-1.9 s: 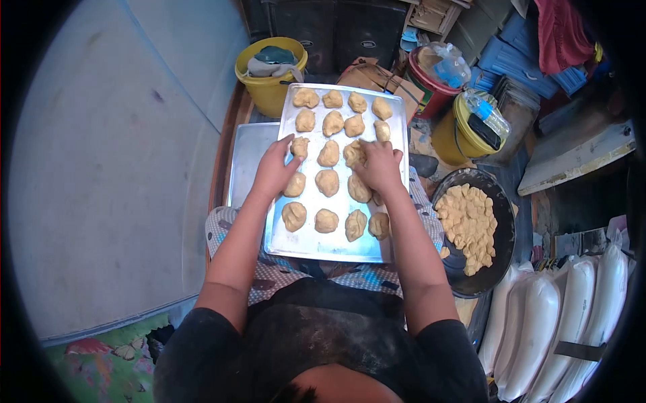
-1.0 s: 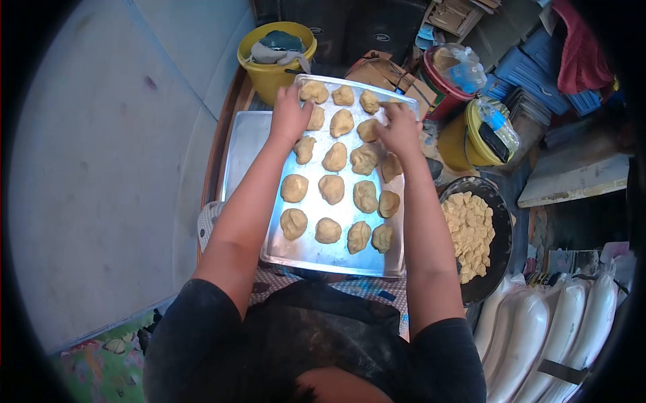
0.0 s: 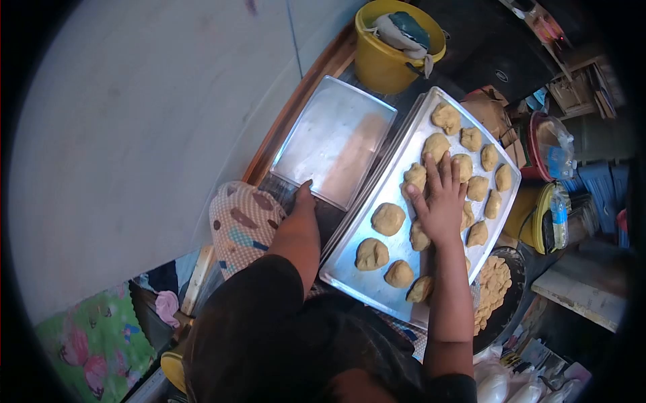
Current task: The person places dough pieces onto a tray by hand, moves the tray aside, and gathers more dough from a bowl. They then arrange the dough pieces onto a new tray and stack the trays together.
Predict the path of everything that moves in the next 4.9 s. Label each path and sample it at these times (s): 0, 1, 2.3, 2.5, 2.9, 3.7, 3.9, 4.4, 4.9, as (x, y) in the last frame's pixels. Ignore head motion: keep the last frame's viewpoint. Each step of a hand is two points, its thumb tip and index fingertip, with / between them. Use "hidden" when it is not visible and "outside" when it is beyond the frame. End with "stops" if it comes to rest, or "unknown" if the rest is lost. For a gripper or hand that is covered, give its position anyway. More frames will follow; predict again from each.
silver baking tray: (335, 141) (398, 275) (435, 229) (429, 223) (462, 186) stops
left hand: (309, 175)/(305, 181) (251, 309)/(250, 266) (367, 296)/(372, 314) (373, 295)/(372, 317) (518, 319)/(506, 308) (456, 254)/(453, 254) (457, 270)/(455, 265) (455, 272)/(449, 262) (466, 274)/(454, 263)
right hand: (407, 186)/(429, 153) (468, 255)/(459, 213) (437, 210)/(468, 184) (436, 211)/(467, 183) (531, 302)/(540, 298) (478, 306)/(475, 316) (466, 306)/(465, 312) (477, 304)/(466, 303) (477, 303)/(472, 304)

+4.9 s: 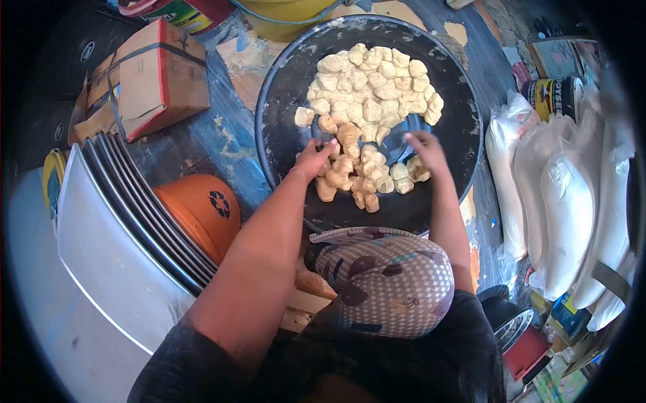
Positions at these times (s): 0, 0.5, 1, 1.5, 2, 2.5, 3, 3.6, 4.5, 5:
silver baking tray: (116, 257) (116, 257) (116, 257) (116, 257) (157, 284) (160, 270) stops
clump of dough pieces: (363, 173) (350, 184) (342, 151) (137, 367) (155, 313) (152, 386) outside stops
dough piece: hidden hidden hidden hidden (135, 324) (101, 302) (71, 276) (65, 276) (65, 289) (65, 289)
dough piece: hidden hidden hidden hidden hidden hidden (83, 260) (72, 254) (65, 264) (70, 266)
dough piece: hidden hidden hidden hidden hidden hidden (138, 332) (138, 332) (138, 332) (90, 325)
left hand: (336, 139)/(319, 140) (354, 160)/(329, 154) (357, 120)/(335, 103) unknown
right hand: (403, 136)/(407, 131) (360, 167)/(366, 161) (365, 133)/(372, 113) unknown

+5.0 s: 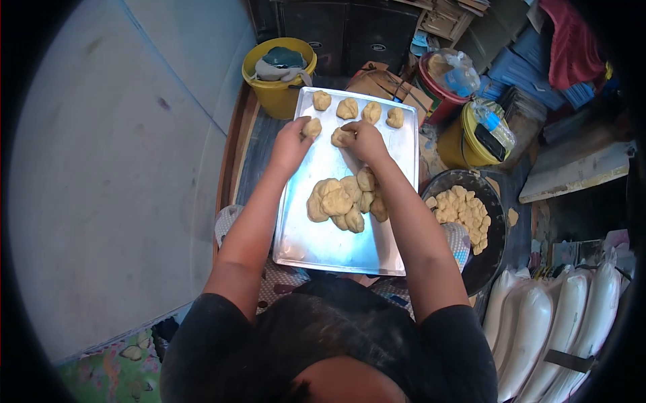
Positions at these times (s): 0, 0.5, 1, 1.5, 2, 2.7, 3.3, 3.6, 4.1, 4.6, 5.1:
clump of dough pieces: (345, 199) (345, 199) (345, 199) (345, 199) (345, 199) (345, 199) (345, 199) (345, 199) (345, 199) (355, 226) (354, 234)
left hand: (313, 137)/(310, 123) (339, 133)/(343, 119) (367, 147)/(371, 136) (326, 102)/(328, 93) (327, 120)/(322, 111) (311, 150)/(306, 146) (314, 169)/(313, 149) (356, 183)/(357, 166) (366, 170)/(371, 161) (374, 218)/(377, 201) (378, 183)/(379, 176)
right hand: (344, 136)/(346, 129) (376, 135)/(377, 122) (398, 139)/(402, 133) (392, 148)/(399, 135) (385, 161)/(393, 148) (359, 164)/(363, 155) (364, 159)/(374, 140) (388, 170)/(391, 169) (397, 183)/(401, 169) (395, 207)/(403, 178) (387, 187)/(393, 166)

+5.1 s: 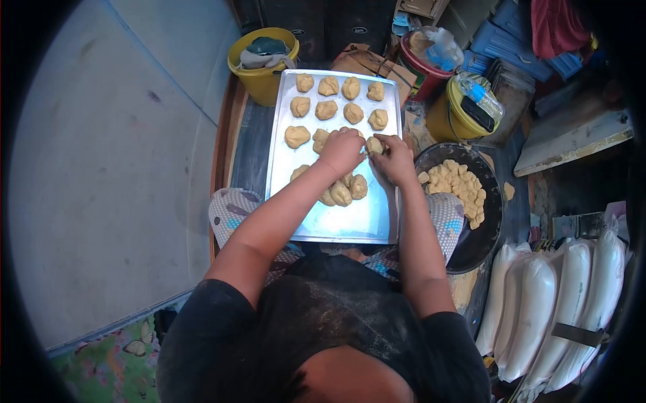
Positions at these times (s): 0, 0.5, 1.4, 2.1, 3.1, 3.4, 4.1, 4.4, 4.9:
clump of dough pieces: (335, 187) (335, 187) (335, 187) (329, 186) (309, 199) (308, 186) (313, 198) (310, 200) (309, 205)
left hand: (361, 153)/(362, 146) (379, 163)/(376, 159) (334, 139)/(334, 129) (329, 183)/(326, 172) (298, 185)/(299, 177) (293, 162)/(290, 154) (300, 188)/(296, 157) (300, 193)/(296, 164) (300, 220)/(300, 190)
right hand: (372, 156)/(376, 135) (392, 157)/(393, 144) (373, 151)/(385, 137) (373, 148)/(373, 130) (337, 163)/(339, 154) (359, 168)/(363, 158) (356, 181)/(352, 162) (350, 217)/(349, 196) (342, 229)/(343, 202)

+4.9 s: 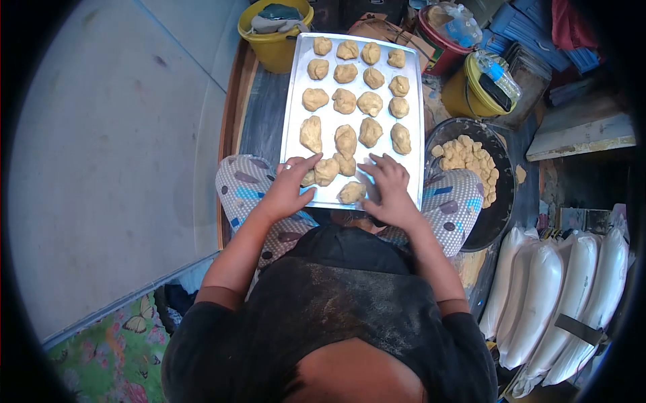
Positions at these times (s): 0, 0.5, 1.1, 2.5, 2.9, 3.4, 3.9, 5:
left hand: (318, 185)/(318, 153) (307, 183)/(302, 157) (334, 177)/(332, 165) (339, 192)/(343, 167) (315, 179)/(309, 151) (314, 135)/(311, 115) (320, 172)/(319, 159) (358, 188)/(365, 171)
right hand: (362, 196)/(364, 167) (365, 184)/(379, 162) (358, 183)/(367, 157) (361, 187)/(365, 160) (347, 188)/(348, 162) (354, 147)/(346, 125) (361, 176)/(370, 158) (394, 154)/(406, 132)

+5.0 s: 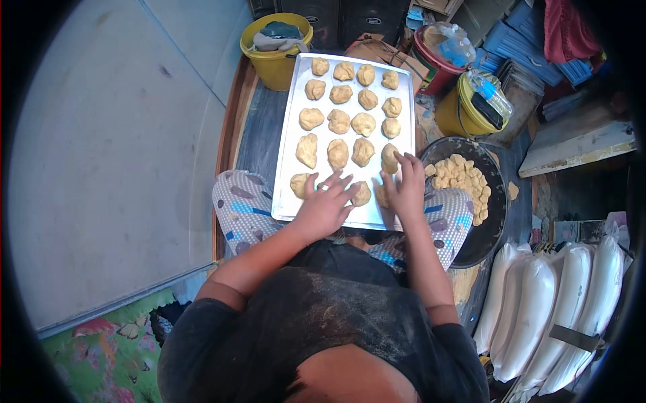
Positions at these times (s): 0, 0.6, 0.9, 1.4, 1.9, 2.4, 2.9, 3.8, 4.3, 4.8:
dark worn baking trays: (523, 101) (523, 101) (523, 101) (523, 101) (523, 101) (523, 101) (523, 101) (525, 108) (541, 117) (543, 129)
left hand: (350, 205)/(357, 189) (319, 187)/(308, 153) (327, 139)/(319, 109) (441, 85)/(441, 76) (476, 174)/(468, 165) (533, 273)/(518, 265) (534, 237)/(521, 229) (511, 82)/(504, 71) (527, 105)/(526, 100) (534, 113)/(530, 113)
right hand: (385, 173)/(397, 152) (373, 196)/(384, 165) (416, 154)/(429, 133) (415, 126)/(421, 106) (445, 207)/(454, 191) (520, 287)/(520, 274) (536, 261)/(530, 249) (550, 163)/(547, 158) (549, 127)/(550, 126) (541, 133)/(548, 125)

